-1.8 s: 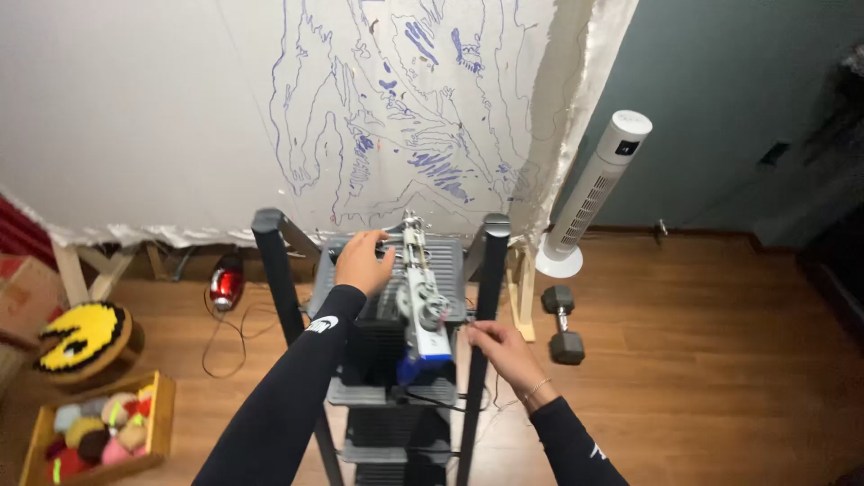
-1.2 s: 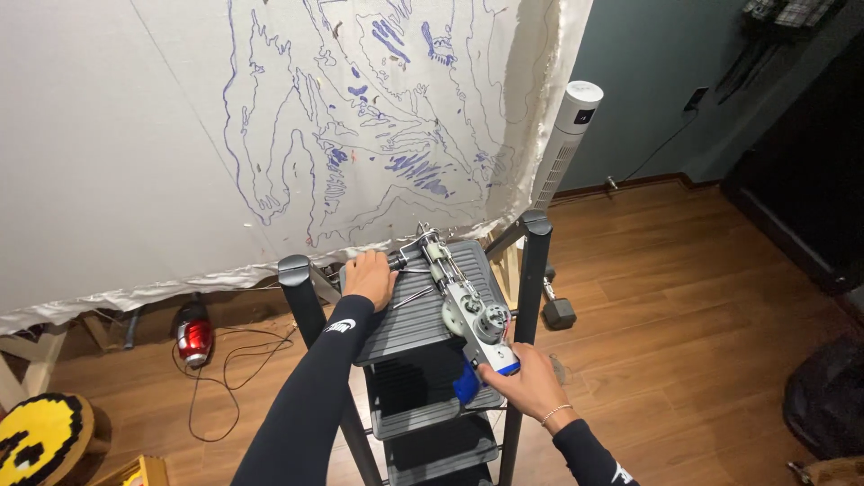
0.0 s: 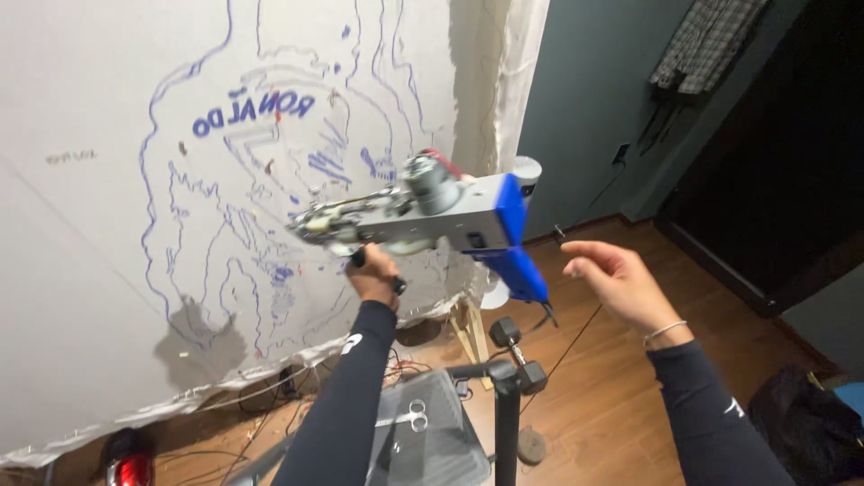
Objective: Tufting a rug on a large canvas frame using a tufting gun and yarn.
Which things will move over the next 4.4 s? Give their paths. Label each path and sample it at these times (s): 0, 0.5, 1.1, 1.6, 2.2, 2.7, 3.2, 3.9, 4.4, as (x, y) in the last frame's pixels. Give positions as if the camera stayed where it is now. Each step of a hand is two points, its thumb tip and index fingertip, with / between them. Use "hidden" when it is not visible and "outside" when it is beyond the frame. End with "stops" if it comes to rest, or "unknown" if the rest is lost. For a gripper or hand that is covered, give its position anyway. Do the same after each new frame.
tufting gun with blue handle: (421, 216) (317, 249) (339, 296) (393, 285) (368, 254) (318, 276) (350, 299) (339, 335) (347, 325)
dark brown yarn strand: (578, 332) (547, 306) (519, 308) (496, 258) (462, 227) (413, 199) (389, 224) (347, 237) (364, 231)
left hand: (371, 242)/(376, 247) (262, 244)/(276, 236) (407, 228)/(412, 238) (479, 229)/(488, 245) (434, 201)/(421, 219) (384, 210)/(373, 227) (364, 232)/(353, 257) (352, 250)/(339, 277) (358, 231)/(343, 256)
right hand: (576, 264)/(563, 250) (536, 260)/(526, 241) (510, 243)/(508, 237) (497, 215)/(501, 208) (469, 164)/(469, 175) (408, 120)/(402, 130) (371, 139)/(368, 147) (304, 150)/(304, 151) (333, 142)/(333, 140)

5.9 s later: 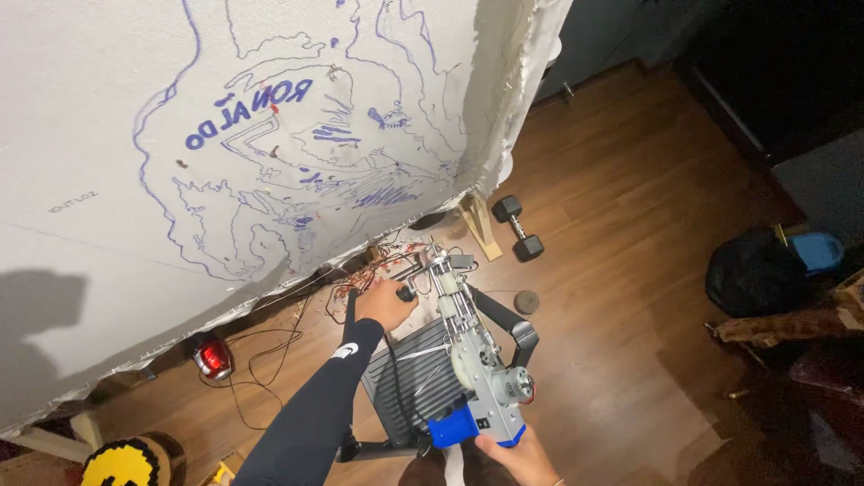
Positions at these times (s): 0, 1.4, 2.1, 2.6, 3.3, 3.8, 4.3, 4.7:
tufting gun with blue handle: (478, 367) (468, 377) (472, 374) (471, 372) (474, 374) (464, 370) (432, 308) (400, 271)
dark brown yarn strand: hidden (483, 280) (483, 280) (483, 280) (483, 280) (483, 280) (459, 260) (435, 240)
left hand: (417, 294)/(408, 300) (417, 336)/(413, 330) (426, 338)/(422, 319) (431, 340)/(430, 321) (440, 321)/(436, 305) (430, 316)/(425, 308) (383, 270)/(370, 264) (370, 213)/(367, 220)
right hand: (481, 441)/(480, 414) (482, 451)/(479, 436) (487, 447)/(482, 445) (489, 437)/(484, 445) (487, 425)/(482, 431) (471, 433)/(471, 425) (462, 366)/(463, 355) (491, 267)/(474, 263)

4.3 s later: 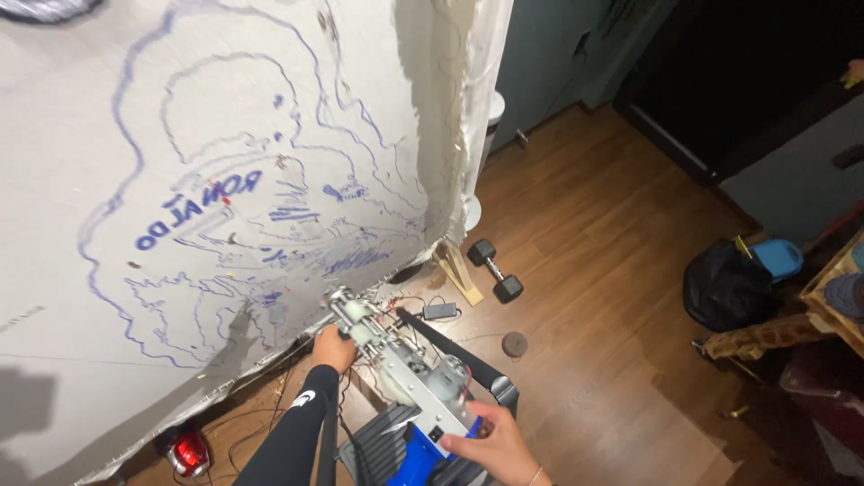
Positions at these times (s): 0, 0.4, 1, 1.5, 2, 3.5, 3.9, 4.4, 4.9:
tufting gun with blue handle: (410, 375) (372, 342) (368, 385) (366, 394) (361, 412) (390, 399) (391, 397) (391, 399) (382, 396)
dark brown yarn strand: (433, 321) (404, 307) (343, 279) (339, 279) (353, 274) (396, 258) (363, 261) (357, 263) (356, 254)
left hand: (357, 338)/(343, 333) (334, 288)/(332, 294) (332, 303)/(337, 305) (327, 299)/(330, 305) (348, 306)/(345, 288) (344, 283)/(354, 281) (338, 286)/(345, 282) stops
right hand: (446, 443)/(446, 429) (454, 349)/(438, 344) (319, 300)/(322, 297) (311, 300)/(307, 287) (335, 283)/(330, 264) (402, 257)/(416, 283) (368, 235)/(342, 238) (367, 281)/(358, 270) (357, 245)/(376, 271)

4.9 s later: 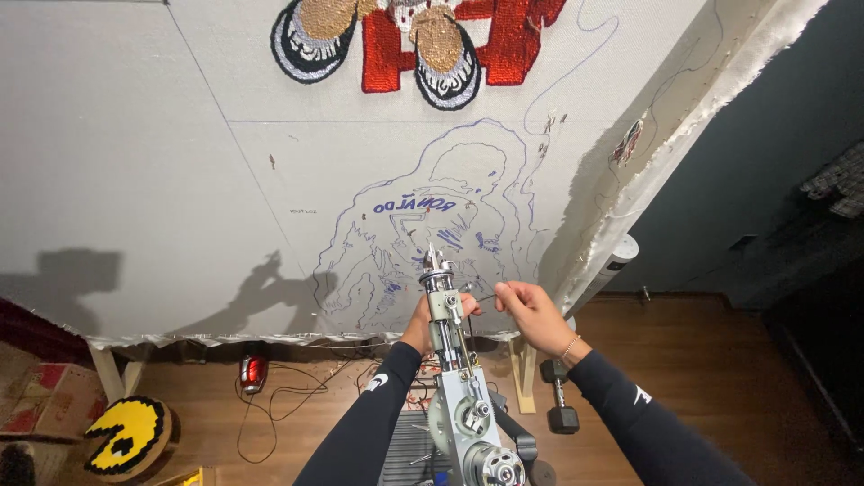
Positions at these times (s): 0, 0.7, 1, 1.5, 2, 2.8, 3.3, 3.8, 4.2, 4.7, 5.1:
tufting gun with blue handle: (462, 389) (454, 387) (458, 388) (459, 392) (464, 389) (470, 373) (459, 304) (449, 302) (456, 334) (460, 352) (460, 362)
dark brown yarn strand: (486, 297) (475, 285) (469, 288) (467, 291) (465, 294) (491, 317) (477, 327) stops
wire needle threader with red and white tassel: (628, 143) (628, 143) (628, 143) (628, 143) (628, 143) (628, 143) (628, 143) (613, 132) (478, 207) (437, 250) (435, 254)
left hand: (472, 304)/(472, 306) (460, 300)/(465, 293) (458, 300)/(464, 294) (465, 309)/(465, 301) (456, 299)/(462, 301) (465, 286)/(482, 282) (453, 306)/(474, 306) (468, 304)/(473, 298) (474, 287)/(481, 276) (457, 289)/(475, 289) (458, 290)/(477, 286)
right hand: (498, 289)/(499, 311) (481, 290)/(470, 275) (476, 301)/(475, 278) (476, 301)/(473, 270) (462, 302)/(461, 285) (492, 275)/(486, 276) (622, 119)/(629, 118) (665, 44)/(672, 48) (489, 195)/(483, 193) (446, 250)/(436, 251) (446, 254)/(436, 254)

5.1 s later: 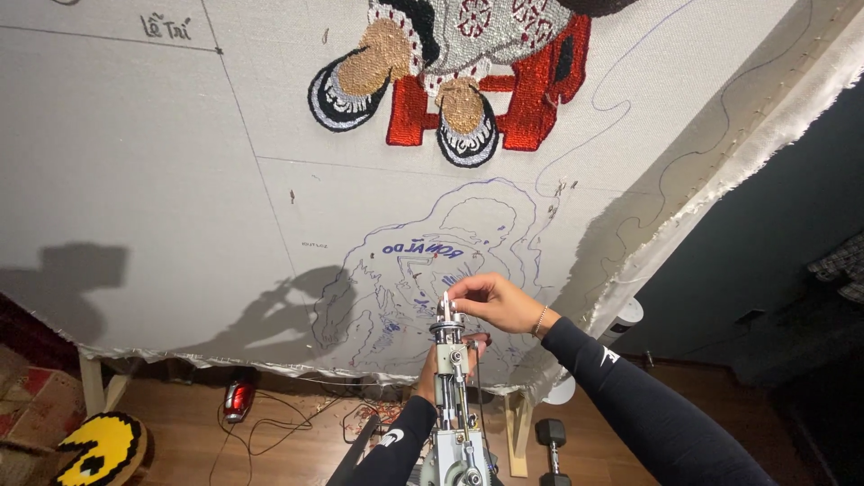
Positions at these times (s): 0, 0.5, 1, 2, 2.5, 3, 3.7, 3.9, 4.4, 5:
tufting gun with blue handle: (456, 418) (452, 430) (445, 447) (442, 451) (445, 454) (445, 452) (451, 453) (450, 452) (458, 452) (459, 433)
dark brown yarn strand: (479, 385) (479, 385) (479, 385) (465, 376) (468, 376) (467, 381) (480, 396) (483, 323) (502, 359) (506, 340)
wire needle threader with red and white tassel: (443, 308) (428, 311) (425, 318) (404, 330) (404, 330) (408, 339) (456, 332) (519, 340) (520, 378) (535, 332)
left hand: (461, 342)/(481, 339) (453, 342)/(476, 343) (450, 346)/(464, 337) (452, 354)/(454, 350) (445, 350)/(459, 350) (443, 351)/(457, 349) (472, 368)/(473, 360) (472, 366)/(477, 355) (482, 360)/(488, 348) (473, 355)/(474, 355)
right hand: (453, 305)/(443, 304) (449, 319)/(440, 306) (446, 315)/(441, 312) (465, 360)/(463, 341) (455, 338)/(450, 329) (445, 334)/(439, 320) (461, 327)/(451, 328) (527, 335)/(528, 333) (525, 363)/(523, 367) (543, 328)/(536, 329)

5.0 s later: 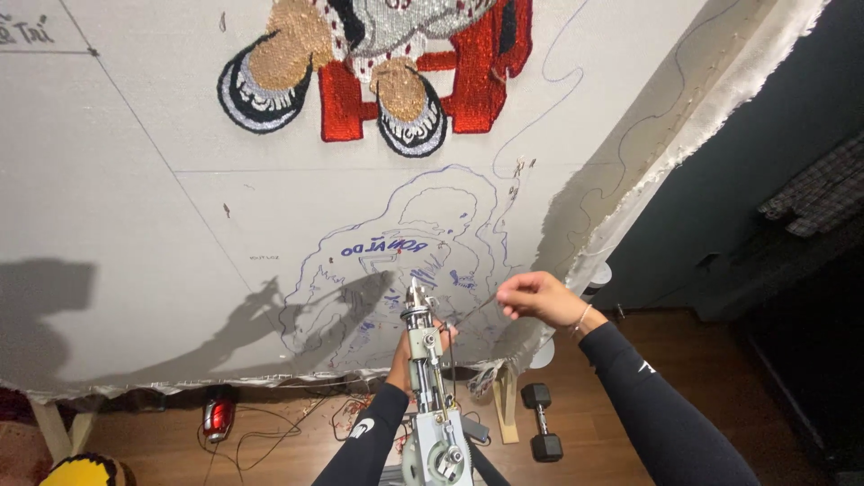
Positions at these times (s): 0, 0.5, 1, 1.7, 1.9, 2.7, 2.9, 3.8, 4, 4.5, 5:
tufting gun with blue handle: (436, 412) (390, 373) (378, 387) (461, 329) (487, 319) (587, 295) (597, 267) (590, 179) (597, 188) (623, 178) (618, 167)
dark brown yarn strand: (473, 313) (351, 270) (351, 270) (351, 270) (351, 270) (351, 270) (351, 270) (351, 270) (404, 173) (401, 189) (403, 140)
wire needle threader with red and white tassel: (497, 304) (542, 207) (526, 220) (526, 220) (526, 220) (526, 220) hidden hidden hidden hidden hidden
left hand: (441, 333)/(442, 334) (414, 348)/(407, 352) (392, 327)/(395, 340) (393, 287)/(386, 293) (409, 294)/(402, 293) (492, 283)/(488, 286) (498, 268)/(490, 259) (465, 178)/(452, 170) (413, 134)/(403, 122) (408, 111)/(420, 124) (391, 111)/(390, 118)
right hand: (505, 297)/(499, 299) (578, 164)/(579, 163) (521, 211)/(529, 204) (455, 404)/(449, 380) (505, 366)/(500, 374) (613, 337)/(607, 341) (625, 313)/(616, 311) (638, 226)/(610, 231) (646, 226)/(610, 233) (679, 219)/(633, 233) (683, 217)/(637, 231)

